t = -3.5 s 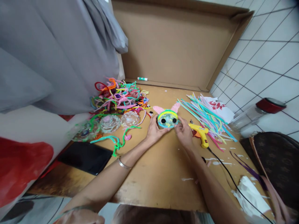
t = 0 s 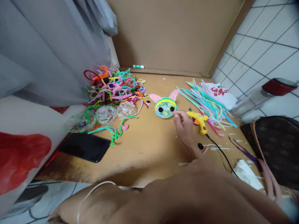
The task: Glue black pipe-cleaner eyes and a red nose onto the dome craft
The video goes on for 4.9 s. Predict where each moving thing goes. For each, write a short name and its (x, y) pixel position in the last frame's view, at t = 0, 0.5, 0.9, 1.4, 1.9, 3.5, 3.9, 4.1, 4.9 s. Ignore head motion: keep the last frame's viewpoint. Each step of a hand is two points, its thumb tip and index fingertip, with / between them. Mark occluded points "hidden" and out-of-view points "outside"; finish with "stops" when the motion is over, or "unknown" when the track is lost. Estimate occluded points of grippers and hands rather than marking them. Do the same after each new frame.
red pipe cleaner: hidden hidden hidden hidden hidden (163, 119) (157, 123) (159, 119) (190, 102)
right hand: (177, 115)/(173, 116) (181, 113)/(179, 121) (178, 115)/(177, 115) (179, 113)/(178, 112) (178, 113)/(177, 114) (168, 121)/(160, 119) (162, 125)/(159, 130) (164, 125)/(161, 132) (192, 107)/(189, 114)

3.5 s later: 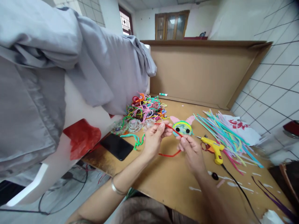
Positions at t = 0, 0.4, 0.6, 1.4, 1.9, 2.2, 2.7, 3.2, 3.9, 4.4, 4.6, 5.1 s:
red pipe cleaner: (179, 136) (173, 138) (175, 136) (202, 126) (202, 148) (202, 146) (207, 145) (198, 146) (188, 146) (188, 147) (187, 148) (183, 150)
left hand: (165, 124)/(168, 123) (162, 117)/(163, 119) (162, 111)/(163, 113) (182, 139)/(186, 138) (183, 149)/(183, 157) (179, 144)/(179, 152) (177, 140)/(178, 149) (173, 134)/(172, 139) (175, 137)/(176, 142) (178, 147)/(181, 146) (176, 147)/(178, 151) (171, 134)/(172, 137)
right hand: (183, 138)/(176, 137) (178, 141)/(174, 146) (179, 141)/(175, 148) (204, 131)/(201, 136) (226, 135)/(222, 139) (227, 134)/(224, 139) (234, 134)/(230, 137) (214, 133)/(211, 136) (179, 145)/(176, 141) (179, 145)/(182, 155) (179, 144)/(178, 151) (177, 148)/(176, 153)

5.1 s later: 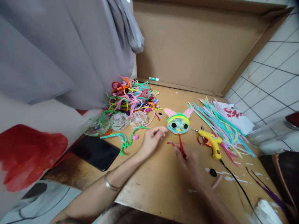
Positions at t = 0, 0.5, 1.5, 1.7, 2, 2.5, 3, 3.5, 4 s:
red pipe cleaner: (182, 149) (178, 152) (182, 163) (184, 172) (163, 178) (178, 176) (176, 178) (180, 181) (178, 178)
left hand: (167, 131)/(168, 134) (172, 145)/(177, 143) (167, 139)/(171, 141) (169, 143)/(173, 143) (166, 139)/(171, 139) (158, 128)/(157, 133) (170, 141)/(169, 144) (175, 153)/(173, 155) (173, 144)/(171, 144)
right hand: (176, 148)/(174, 152) (174, 150)/(175, 161) (175, 162)/(167, 142) (199, 202)/(168, 152) (199, 154)/(167, 164) (179, 148)/(178, 155) (176, 149)/(174, 157) (174, 151)/(175, 156) (176, 147)/(176, 153)

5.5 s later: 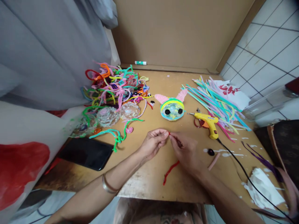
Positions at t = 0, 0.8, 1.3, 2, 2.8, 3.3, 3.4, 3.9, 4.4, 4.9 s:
red pipe cleaner: (173, 166) (184, 170) (184, 170) (180, 178) (182, 172) (180, 176) (179, 177) (177, 169) (159, 134) (171, 132)
left hand: (170, 134)/(168, 137) (170, 140)/(168, 142) (170, 138)/(168, 140) (169, 133)/(167, 137) (170, 135)/(165, 137) (167, 132)/(165, 135) (166, 132)/(164, 134) (158, 126)/(156, 128) (145, 117)/(143, 119) (153, 123)/(151, 125)
right hand: (172, 137)/(168, 139) (173, 141)/(170, 142) (174, 138)/(171, 140) (170, 139)/(166, 137) (175, 136)/(171, 137) (171, 139)/(167, 141) (168, 140)/(164, 142) (168, 137)/(163, 140) (166, 140)/(166, 147) (176, 142)/(174, 134)

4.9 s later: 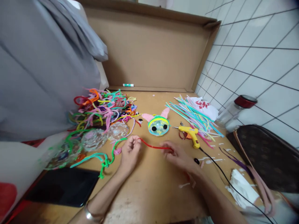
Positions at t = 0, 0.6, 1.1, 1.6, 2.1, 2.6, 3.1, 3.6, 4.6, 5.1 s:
red pipe cleaner: (159, 147) (188, 188) (169, 181) (169, 182) (168, 182) (165, 182) (169, 186) (167, 184) (176, 183) (173, 184)
left hand: (141, 140)/(139, 143) (156, 154)/(155, 157) (157, 147)/(155, 149) (156, 146)/(154, 148) (154, 144)/(153, 147) (146, 140)/(143, 142) (154, 147)/(154, 150) (148, 145)/(149, 145) (155, 151)/(154, 151) (150, 147)/(149, 147)
right hand: (164, 156)/(162, 149) (158, 155)/(159, 160) (162, 149)/(162, 152) (161, 149)/(162, 151) (158, 149)/(160, 151) (154, 158)/(156, 159) (156, 154)/(158, 154) (154, 163)/(155, 163) (158, 152)/(161, 155) (157, 157)/(160, 159)

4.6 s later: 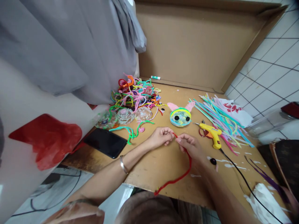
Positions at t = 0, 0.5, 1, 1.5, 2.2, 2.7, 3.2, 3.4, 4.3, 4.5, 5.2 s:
red pipe cleaner: (189, 169) (187, 168) (186, 162) (184, 126) (190, 126) (190, 168) (186, 176) (188, 175) (190, 175) (192, 175) (198, 178)
left hand: (173, 137)/(173, 137) (171, 131)/(169, 132) (167, 123)/(162, 126) (160, 114)/(156, 116) (176, 128)/(172, 131) (173, 129)/(171, 132) (163, 122)/(162, 125) (169, 132)/(172, 128) (168, 128)/(169, 128) (171, 135)/(174, 136) (170, 140)/(173, 143)
right hand: (177, 139)/(178, 143) (176, 141)/(177, 145) (179, 141)/(178, 146) (190, 130)/(188, 133) (190, 125)/(189, 127) (184, 137)/(177, 130) (177, 137)/(173, 143) (178, 135)/(174, 141) (181, 135)/(176, 142) (180, 136)/(176, 142) (180, 138)/(175, 144)

